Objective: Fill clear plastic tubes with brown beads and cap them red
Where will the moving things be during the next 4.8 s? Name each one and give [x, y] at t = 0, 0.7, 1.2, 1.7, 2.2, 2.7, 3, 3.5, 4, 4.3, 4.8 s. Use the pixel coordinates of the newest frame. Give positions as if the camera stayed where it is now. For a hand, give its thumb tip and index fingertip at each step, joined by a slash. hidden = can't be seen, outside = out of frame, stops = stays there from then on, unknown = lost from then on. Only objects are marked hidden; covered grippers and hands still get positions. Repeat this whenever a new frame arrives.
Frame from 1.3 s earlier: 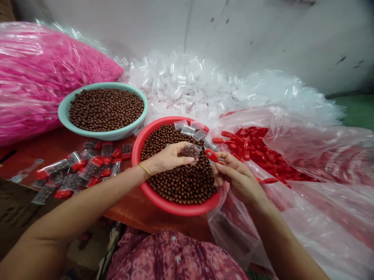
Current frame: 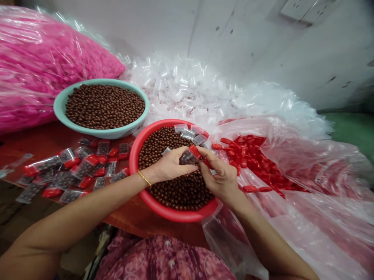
clear plastic tube: [188, 158] [192, 170] [143, 167] [93, 164] hidden hidden hidden hidden hidden hidden hidden
red cap: [195, 152] [199, 170] [192, 177] [103, 160] hidden hidden hidden hidden hidden hidden hidden
clear plastic tube: [167, 152] [167, 152] [167, 152] [167, 152] [174, 146] [183, 151] [188, 155] [190, 156] [185, 157] [186, 154] [183, 156]
red cap: hidden hidden hidden [230, 183] [247, 177] [255, 172] [247, 171] [201, 147] [193, 150] [194, 150] [188, 155]
left hand: [197, 168]/[196, 159] [191, 178]/[188, 174] [187, 183]/[186, 178] [104, 158]/[99, 160] [181, 150]/[168, 152] [175, 157]/[174, 160] [189, 162]/[193, 157] [191, 165]/[195, 157] [192, 166]/[191, 159] [191, 165]/[191, 158] [185, 167]/[185, 163]
right hand: [202, 163]/[194, 150] [206, 152]/[194, 146] [194, 152]/[180, 136] [235, 190]/[231, 183] [237, 181]/[234, 174] [252, 179]/[242, 176] [239, 174]/[238, 170] [208, 151]/[206, 145] [198, 165]/[190, 152] [199, 162]/[194, 149] [195, 168]/[188, 154]

